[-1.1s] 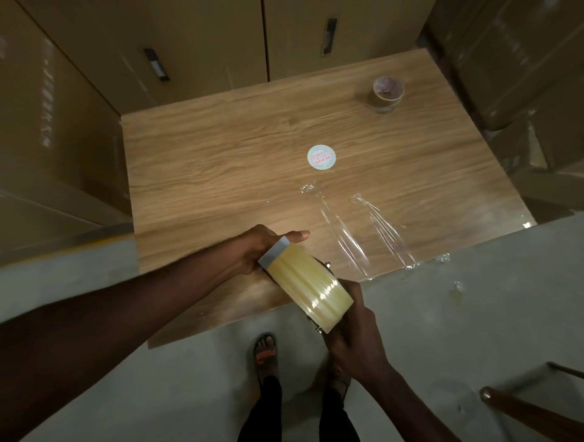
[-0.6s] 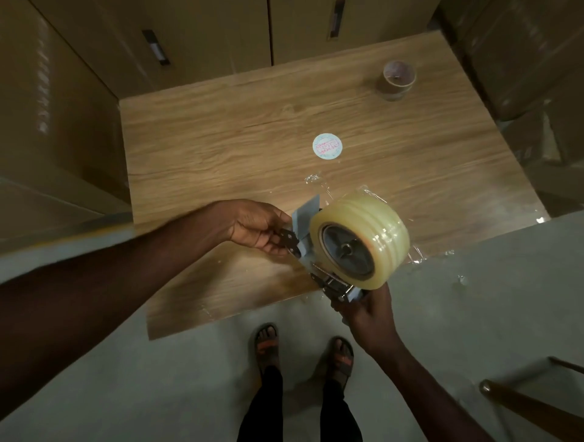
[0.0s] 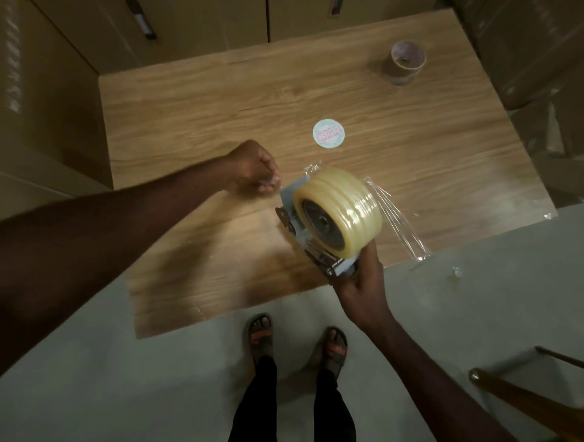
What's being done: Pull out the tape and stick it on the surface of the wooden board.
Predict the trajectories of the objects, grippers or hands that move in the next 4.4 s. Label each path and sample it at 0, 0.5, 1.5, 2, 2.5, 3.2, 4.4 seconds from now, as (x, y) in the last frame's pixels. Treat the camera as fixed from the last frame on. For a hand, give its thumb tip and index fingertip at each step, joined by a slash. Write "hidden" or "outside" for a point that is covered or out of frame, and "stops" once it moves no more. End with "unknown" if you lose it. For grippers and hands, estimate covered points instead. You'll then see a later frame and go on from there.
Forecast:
tape dispenser with clear tape roll: (329, 221) (323, 223) (372, 335) (402, 337) (430, 342) (430, 261) (360, 171)
left hand: (276, 183)/(275, 182) (289, 186)/(279, 164) (292, 184)/(277, 167) (292, 185)/(279, 168) (270, 158)/(278, 163) (317, 173)/(313, 177) (348, 151)/(334, 187)
right hand: (329, 262)/(346, 230) (325, 264)/(340, 240) (373, 365)/(377, 345) (379, 373)/(393, 352) (403, 380)/(419, 358) (413, 318)/(416, 288) (360, 223)/(362, 208)

